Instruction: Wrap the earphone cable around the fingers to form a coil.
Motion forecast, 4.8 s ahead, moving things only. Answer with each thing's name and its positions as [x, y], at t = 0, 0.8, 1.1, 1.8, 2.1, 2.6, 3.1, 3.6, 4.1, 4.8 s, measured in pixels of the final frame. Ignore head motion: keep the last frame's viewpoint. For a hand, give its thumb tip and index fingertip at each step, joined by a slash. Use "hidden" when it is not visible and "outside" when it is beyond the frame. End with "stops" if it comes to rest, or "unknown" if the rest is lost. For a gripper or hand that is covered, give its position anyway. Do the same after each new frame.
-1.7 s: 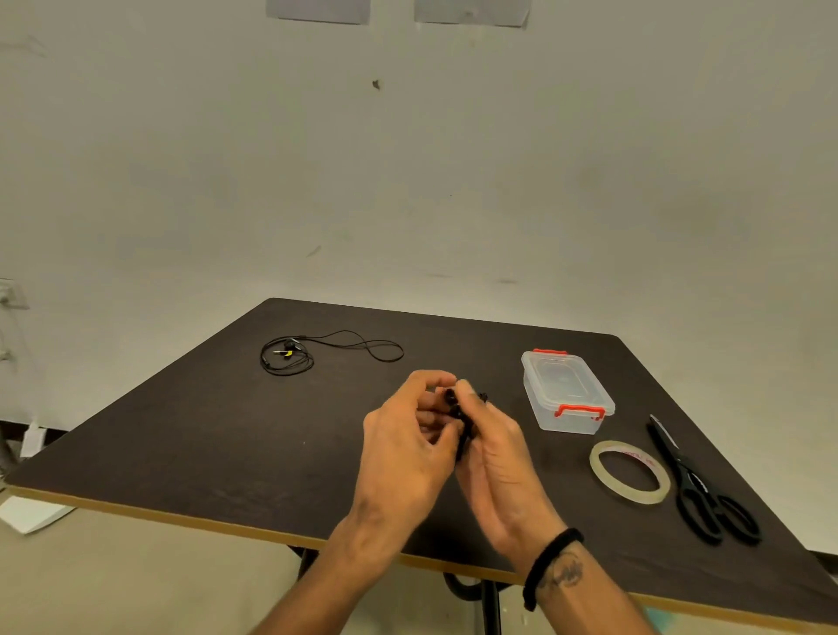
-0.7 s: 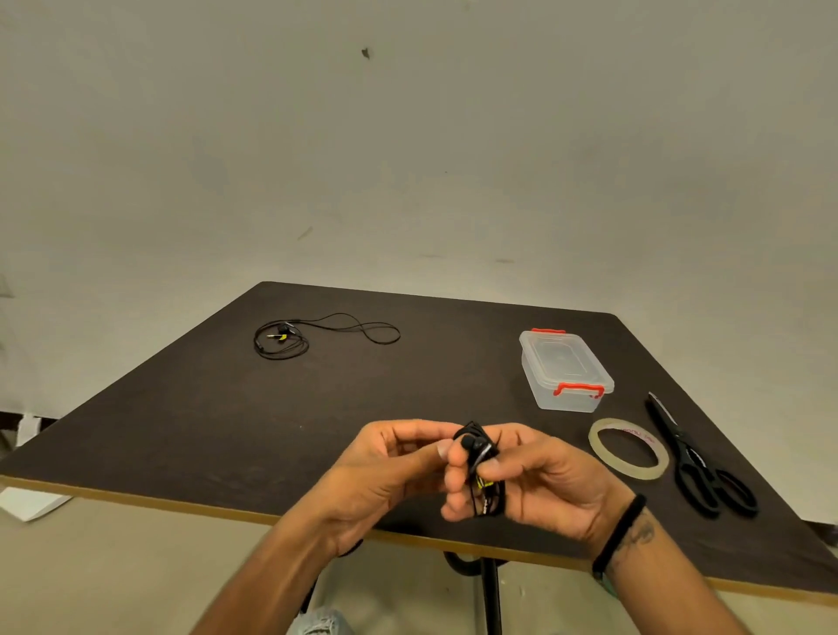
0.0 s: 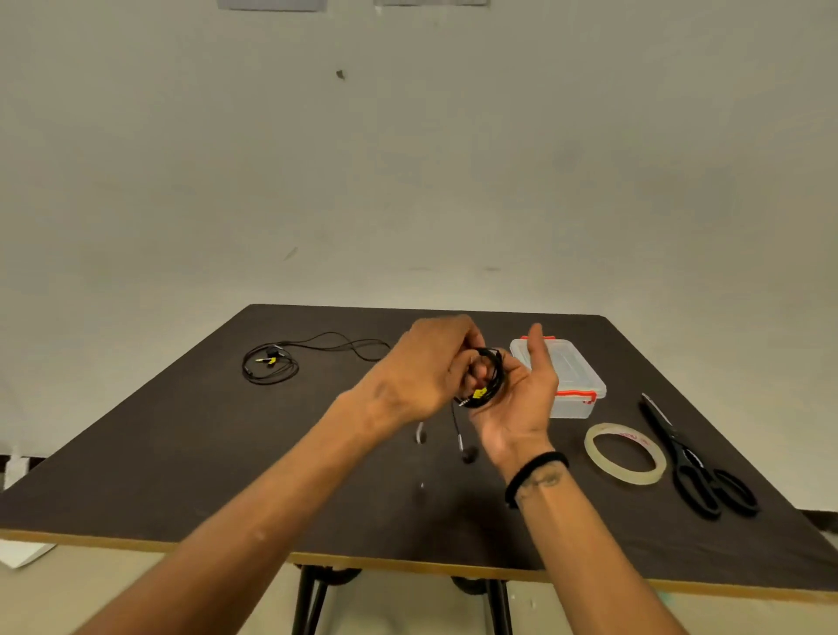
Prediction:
black earphones with yellow tag: [482, 377] [450, 367] [465, 369] [459, 384] [457, 393] [453, 403] [438, 404] [438, 414] [456, 379] [431, 407]
left hand: [468, 348]/[478, 346] [437, 337]/[454, 343] [451, 425]/[460, 396] [440, 392]/[452, 401] [433, 369]/[448, 376] [429, 380]/[429, 372] [416, 413]/[409, 411] [405, 432]/[411, 396] [414, 413]/[446, 419] [430, 412]/[418, 406]
right hand: [528, 322]/[482, 361] [451, 339]/[449, 331] [470, 343]/[468, 331] [463, 362]/[464, 354] [461, 373]/[463, 363] [459, 385]/[463, 376] [447, 391]/[453, 380] [442, 395]/[447, 383] [479, 356]/[477, 346] [440, 403]/[442, 386]

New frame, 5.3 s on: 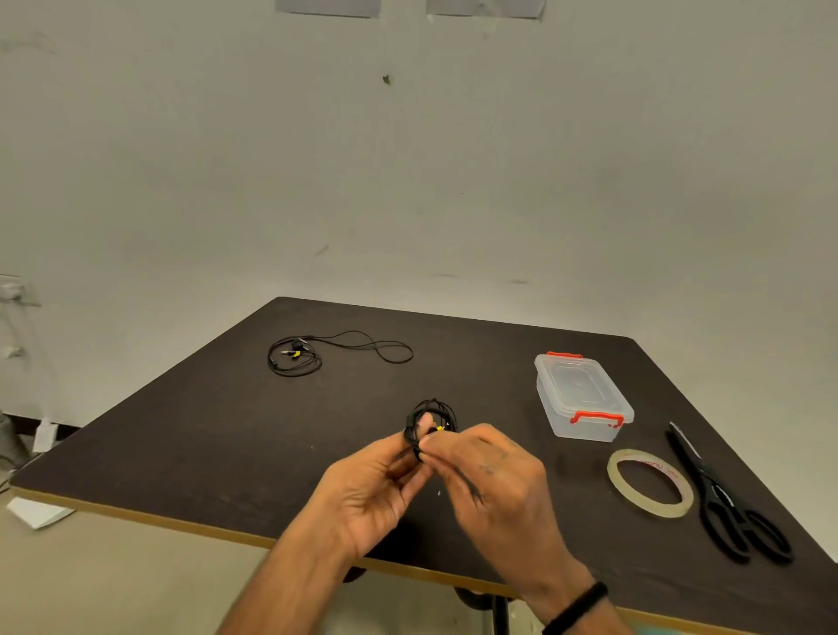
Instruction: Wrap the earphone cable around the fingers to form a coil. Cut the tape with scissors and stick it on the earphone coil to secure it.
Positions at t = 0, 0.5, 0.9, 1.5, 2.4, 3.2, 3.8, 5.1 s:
black earphones with yellow tag: [429, 424] [425, 437] [425, 431] [440, 432] [442, 413] [389, 427] [306, 452] [292, 455]
left hand: [437, 434]/[441, 434] [425, 435]/[432, 435] [418, 424]/[422, 422] [436, 421]/[448, 418] [465, 394]/[459, 401] [394, 411]/[400, 414] [300, 435]/[304, 425] [606, 502]/[576, 451]
right hand: [436, 454]/[430, 438] [429, 486]/[416, 470] [446, 471]/[437, 451] [438, 444]/[481, 438] [441, 411]/[469, 420] [420, 439]/[427, 429] [331, 436]/[325, 434] [654, 467]/[658, 448]

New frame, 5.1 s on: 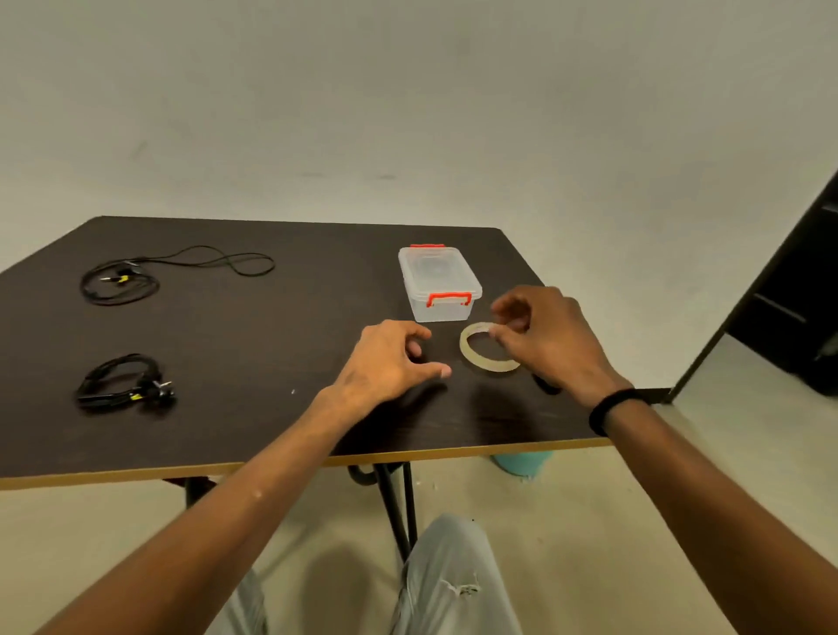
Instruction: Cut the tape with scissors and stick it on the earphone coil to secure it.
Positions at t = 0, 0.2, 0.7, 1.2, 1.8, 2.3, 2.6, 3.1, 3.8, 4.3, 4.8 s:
roll of clear tape: [488, 347] [491, 346] [491, 346] [492, 345] [487, 360] [461, 370] [459, 377] [483, 373] [481, 362] [474, 365] [474, 365]
black scissors: [546, 384] [546, 384] [546, 384] [546, 384] [546, 384] [546, 384] [546, 384] [546, 384] [546, 384] [546, 384] [537, 346]
left hand: [450, 366]/[430, 329] [460, 362]/[436, 325] [454, 354]/[439, 330] [454, 353]/[441, 333] [434, 347]/[440, 316] [417, 346]/[422, 344] [419, 343]/[420, 345] [433, 358]/[430, 356] [419, 356]/[420, 353] [409, 353]/[413, 345] [434, 378]/[439, 340]
right hand: [488, 328]/[493, 312] [484, 371]/[491, 340] [547, 336]/[524, 322] [498, 330]/[519, 326] [475, 335]/[472, 326] [450, 345]/[444, 336] [459, 355]/[452, 347] [470, 348]/[449, 356] [496, 384]/[502, 373] [565, 363]/[572, 366] [546, 374]/[581, 353]

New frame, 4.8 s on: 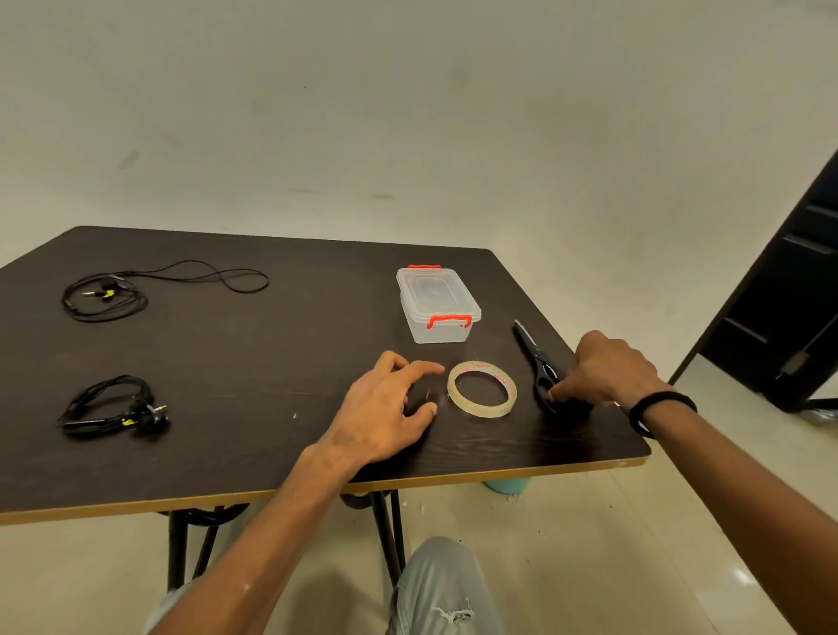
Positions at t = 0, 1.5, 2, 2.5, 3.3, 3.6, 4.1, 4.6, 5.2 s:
black scissors: [545, 374] [491, 381] [494, 384] [505, 431] [541, 414] [553, 415] stops
small piece of clear tape: hidden hidden hidden hidden [465, 335] [406, 346] [285, 369] [197, 366] [113, 345]
left hand: [437, 403]/[442, 364] [418, 391]/[423, 383] [416, 387]/[418, 382] [453, 344]/[454, 381] [469, 333]/[468, 337] [399, 346]/[401, 347] [273, 371]/[273, 372] [35, 368]/[33, 375] [99, 383]/[91, 381]
right hand: [545, 399]/[579, 378] [525, 389]/[527, 339] [531, 370]/[531, 347] [541, 442]/[559, 420] [579, 422]/[578, 412] [431, 359]/[423, 326] [297, 370]/[297, 368] [211, 369]/[205, 371] [126, 343]/[118, 347]

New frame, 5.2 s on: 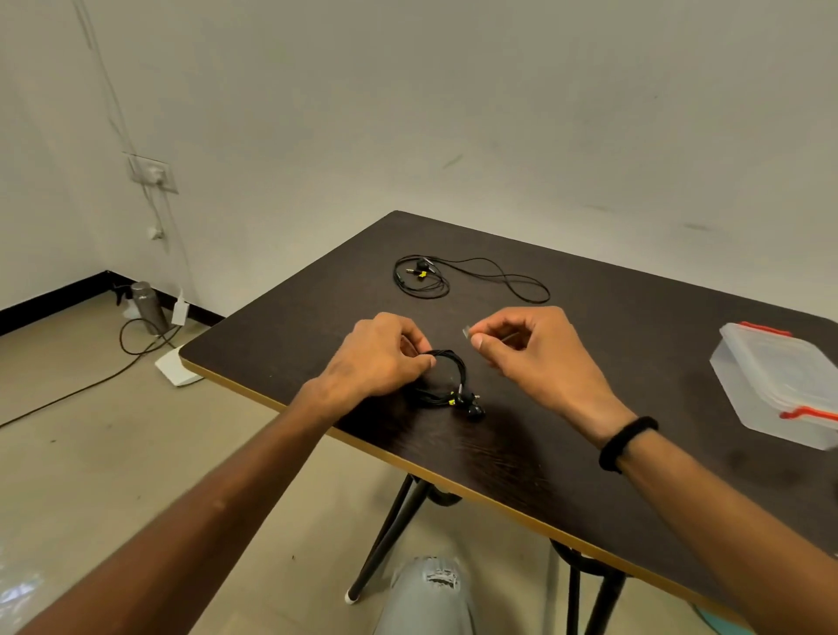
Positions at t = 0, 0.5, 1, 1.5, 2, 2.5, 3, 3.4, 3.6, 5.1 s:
black earphones with yellow tag: [440, 380] [471, 361] [508, 350] [583, 350] [666, 362] [709, 383] [715, 374] [722, 382] [730, 386] [731, 424]
small piece of clear tape: [467, 333] [480, 323] [525, 306] [616, 304] [705, 312] [748, 328] [767, 323] [785, 332] [801, 335] [788, 389]
left hand: [435, 357]/[430, 354] [478, 338]/[473, 329] [519, 318]/[513, 310] [610, 318]/[606, 298] [713, 328]/[703, 307] [744, 352]/[740, 320] [734, 331]/[722, 318] [735, 334]/[725, 316] [744, 338]/[733, 319] [777, 382]/[777, 363]
right hand: [477, 334]/[471, 336] [491, 332]/[487, 322] [533, 359]/[529, 313] [632, 308]/[613, 310] [690, 340]/[704, 320] [750, 351]/[804, 335] [756, 360]/[803, 321] [819, 347]/[780, 338] outside/[789, 344] [765, 430]/[753, 405]

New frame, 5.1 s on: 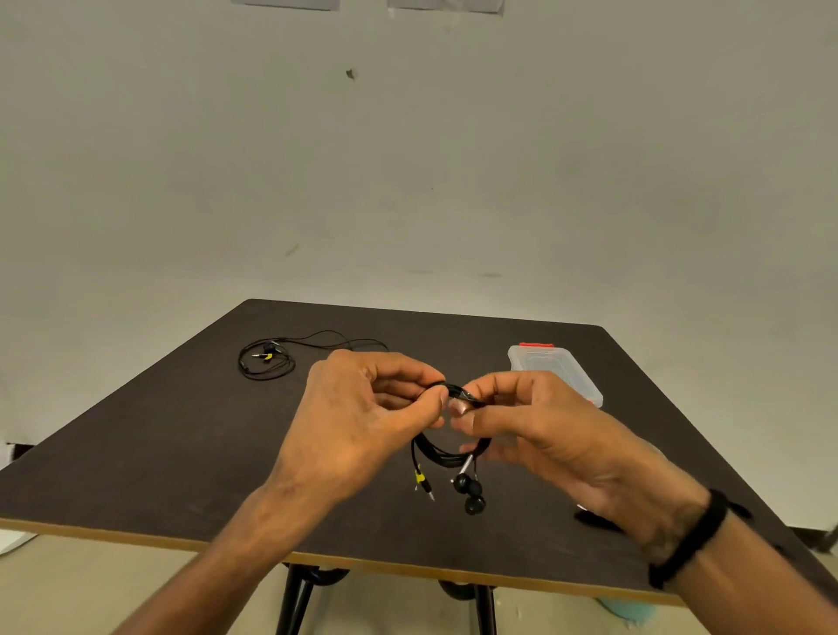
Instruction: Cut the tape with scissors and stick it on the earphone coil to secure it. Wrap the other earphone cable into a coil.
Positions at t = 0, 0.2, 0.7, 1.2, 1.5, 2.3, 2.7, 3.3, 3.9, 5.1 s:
black earphones with yellow tag: [450, 429] [457, 426] [458, 422] [433, 429] [420, 424] [344, 401] [274, 411] [261, 436] [274, 452] [274, 452]
black earphones with yellow tag: [279, 355] [279, 355] [279, 355] [279, 355] [279, 355] [279, 355] [279, 355] [279, 355] [279, 355] [396, 331]
small piece of clear tape: [463, 395] [467, 390] [468, 388] [455, 402] [435, 395] hidden hidden hidden hidden hidden
left hand: [442, 394]/[443, 381] [444, 390]/[442, 378] [444, 390]/[443, 377] [428, 401]/[428, 391] [411, 394]/[409, 386] [294, 416]/[304, 413] [197, 392]/[231, 399] [209, 412]/[216, 427] [252, 366]/[246, 367] [384, 325]/[387, 329]
right hand: [455, 428]/[449, 412] [458, 459]/[453, 425] [449, 405]/[470, 406] [470, 383]/[470, 376] [423, 428]/[427, 382] [341, 386]/[351, 378] [265, 396]/[275, 386] [253, 425]/[269, 418] [313, 368]/[313, 367] [410, 338]/[406, 327]

